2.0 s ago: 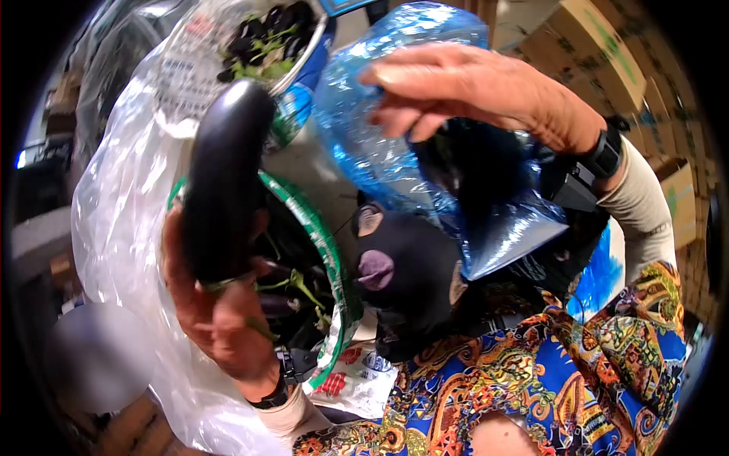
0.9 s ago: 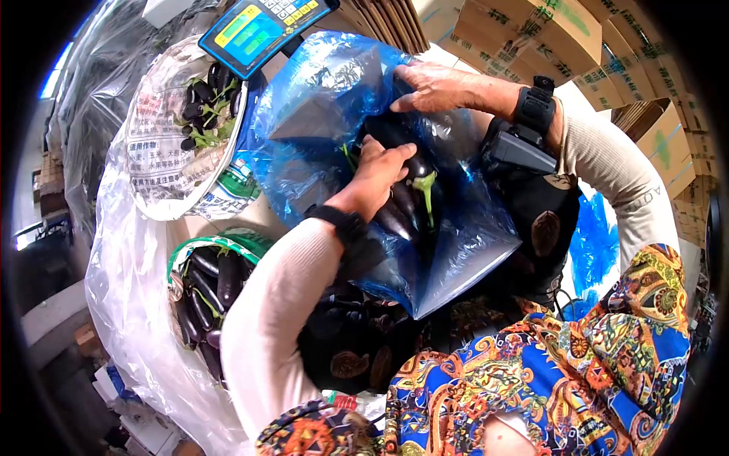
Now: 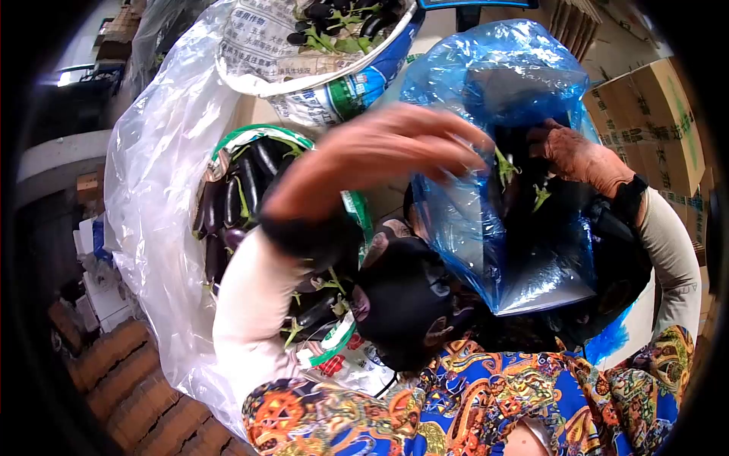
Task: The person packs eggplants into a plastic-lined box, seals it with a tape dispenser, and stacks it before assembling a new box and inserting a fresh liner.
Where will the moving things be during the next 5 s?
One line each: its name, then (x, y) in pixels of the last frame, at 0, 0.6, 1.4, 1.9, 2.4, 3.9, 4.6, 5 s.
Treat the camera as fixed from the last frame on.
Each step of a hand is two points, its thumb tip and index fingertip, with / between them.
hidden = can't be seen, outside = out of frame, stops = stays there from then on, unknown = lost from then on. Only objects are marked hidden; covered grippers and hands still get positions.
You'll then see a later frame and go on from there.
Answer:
plump dark purple eggplant: hidden (229, 292) (282, 184) (473, 157) (500, 155) (512, 148) (509, 129) (511, 133)
left hand: (453, 150)/(474, 144) (243, 261)/(234, 257) (283, 202)/(263, 186) (466, 93)/(467, 73) (508, 133)/(496, 115) (514, 167)/(501, 136) (356, 193)/(358, 180) (381, 204)/(382, 193)
right hand: (554, 173)/(533, 156) (560, 166)/(537, 138) (553, 161)/(529, 133) (534, 138)/(522, 126) (537, 155)/(532, 142) (527, 178)/(507, 123) (505, 153)/(518, 109) (510, 159)/(527, 132)

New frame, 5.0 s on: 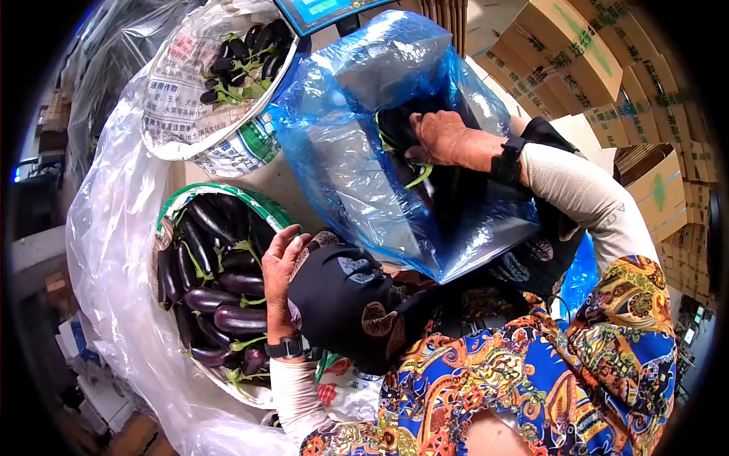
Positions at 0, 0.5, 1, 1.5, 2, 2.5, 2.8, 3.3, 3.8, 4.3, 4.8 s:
dark purple eggplant: (456, 150) (456, 150) (456, 150) (422, 135) (464, 95) (501, 155) (504, 159) (504, 160) (495, 158) (455, 176) (450, 182)
plump dark purple eggplant: (403, 131) (411, 123) (428, 152) (383, 126) (365, 124) (411, 138) (425, 135) (387, 132) (403, 127) (398, 131) (398, 131)
left hand: (297, 238)/(298, 227) (312, 163)/(310, 131) (449, 170)/(433, 123) (413, 135)/(392, 89) (387, 118)/(368, 85) (439, 147)/(430, 96) (429, 153)/(446, 99) (401, 152)/(403, 122) (406, 144)/(407, 112) (471, 190)/(459, 160) (464, 168)/(454, 160)
right hand: (409, 157)/(421, 124) (407, 132)/(428, 135) (462, 108)/(462, 131) (443, 183)/(435, 170) (487, 41)/(476, 44) (498, 65)/(490, 84) (494, 69)/(489, 89) (496, 76)/(488, 95) (494, 76)/(486, 92) (452, 105)/(443, 116) (457, 112)/(454, 106)

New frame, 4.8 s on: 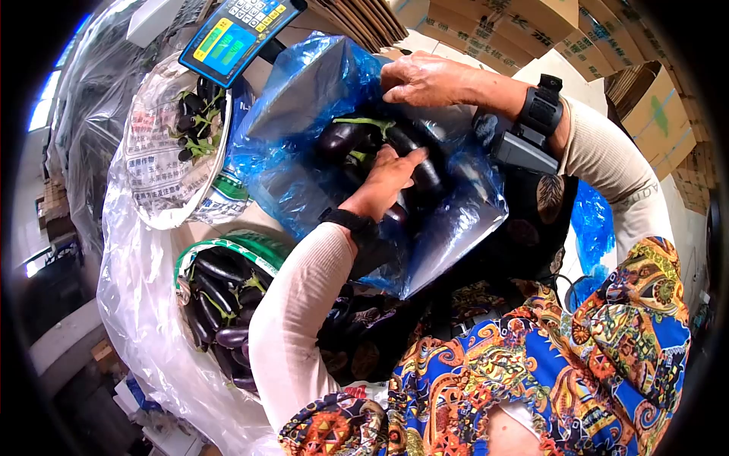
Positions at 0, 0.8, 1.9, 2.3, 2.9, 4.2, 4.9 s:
long purple eggplant: hidden hidden (268, 387) (250, 394) (350, 235) (409, 181) (399, 184)
left hand: (423, 148)/(416, 141) (151, 258)/(156, 238) (280, 403)/(263, 383) (219, 400)/(212, 367) (327, 179)/(330, 185) (373, 142)/(385, 146) (399, 162)/(380, 149)
right hand: (388, 95)/(387, 89) (434, 153)/(407, 148) (425, 146)/(406, 138) (405, 139)/(379, 122) (374, 132)/(364, 122) (379, 135)/(379, 119) (414, 161)/(406, 157)

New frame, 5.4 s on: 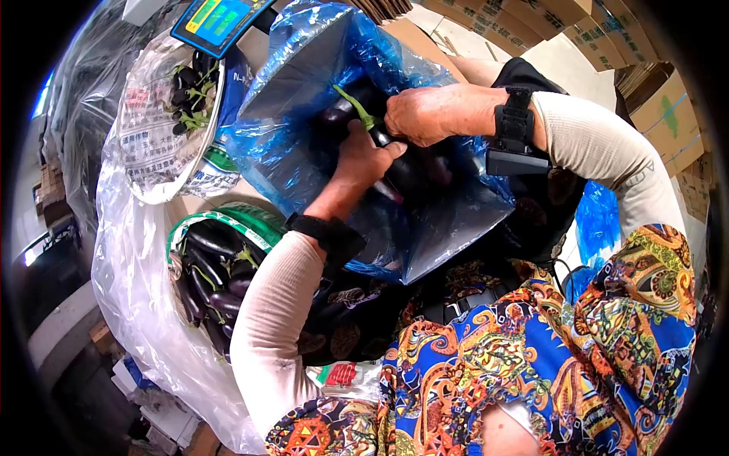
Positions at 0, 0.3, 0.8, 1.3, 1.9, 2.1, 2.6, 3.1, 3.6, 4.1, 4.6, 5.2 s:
plump dark purple eggplant: (349, 111) (349, 111) (349, 111) (345, 101) (348, 104) (353, 106) (345, 96) (335, 99) stops
long purple eggplant: (399, 169) (393, 160) (392, 161) (389, 160) (393, 162) (396, 163) (395, 160) (388, 156) stops
left hand: (403, 144)/(370, 127) (394, 136)/(365, 118) (403, 146)/(372, 113) (345, 124)/(329, 102) (351, 120)/(333, 107) (350, 124)/(334, 107) (335, 102)/(335, 95) (319, 135)/(309, 104) (243, 189)/(239, 171) (253, 203)/(254, 189) (263, 254)/(261, 241) (267, 316)/(270, 304)
right hand: (403, 139)/(401, 133) (397, 137)/(398, 128) (394, 143)/(375, 113) (392, 148)/(369, 113) (400, 158)/(363, 128) (402, 158)/(366, 131) (397, 149)/(362, 121) (398, 143)/(364, 114) (366, 131)/(336, 102) (378, 152)/(359, 130) (376, 155)/(355, 133) (388, 123)/(363, 109)

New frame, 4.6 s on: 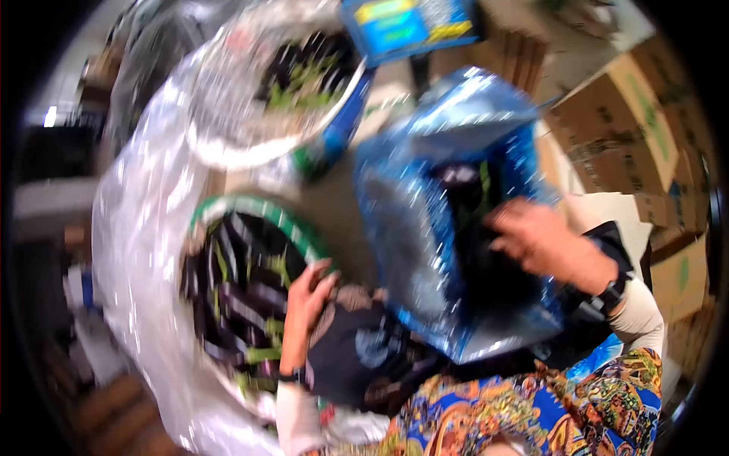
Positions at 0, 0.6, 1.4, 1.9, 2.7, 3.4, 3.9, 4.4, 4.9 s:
long purple eggplant: (484, 245) (484, 245) (484, 245) (484, 245) (490, 261) (484, 268) (489, 255) stops
dark eggplant with green stem: hidden (230, 336) (230, 336) hidden hidden (232, 309) (223, 346) (221, 342) hidden
left hand: (334, 279)/(331, 264) (303, 337)/(306, 326) (265, 259)/(254, 254) (259, 254)/(246, 251) (347, 260)/(350, 225) (239, 332)/(215, 310) (234, 323)/(211, 310) (242, 257)/(226, 256) (226, 277)/(230, 272)
right hand: (500, 249)/(493, 224) (514, 227)/(501, 206) (530, 196)/(520, 174) (545, 155)/(541, 141) (498, 234)/(496, 227) (481, 250)/(471, 234) (516, 250)/(500, 231) (507, 246)/(499, 228) (506, 240)/(506, 232)

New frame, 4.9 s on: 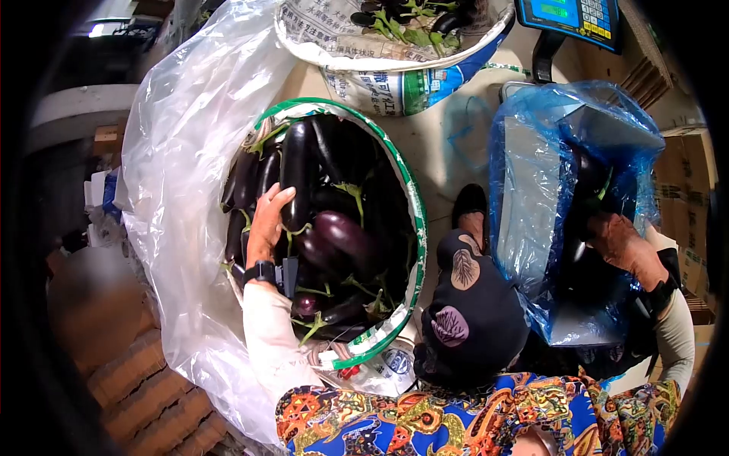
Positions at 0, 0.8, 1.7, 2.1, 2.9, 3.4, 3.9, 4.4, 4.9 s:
long purple eggplant: (579, 253) hidden (578, 240) (579, 247) (594, 249) (585, 239) (584, 246) (598, 246) (598, 246)
long dark eggplant: (297, 173) (596, 269) (592, 256) (594, 247) (586, 245) (565, 224) (561, 228) (561, 235) (561, 235)
left hand: (290, 187)/(294, 183) (588, 291)/(628, 247) (636, 227)/(618, 168) (634, 228)/(621, 163) (621, 214)/(604, 182) (581, 209)/(576, 169) (578, 214)/(578, 170) (616, 255)/(626, 223) (608, 259)/(628, 222)
right hand: (592, 243)/(594, 235) (609, 331)/(600, 272) (579, 214)/(594, 204) (578, 213)/(590, 192) (597, 225)/(591, 206) (581, 213)/(582, 203) (589, 226)/(588, 214) (653, 214)/(654, 198) (665, 194)/(664, 181)

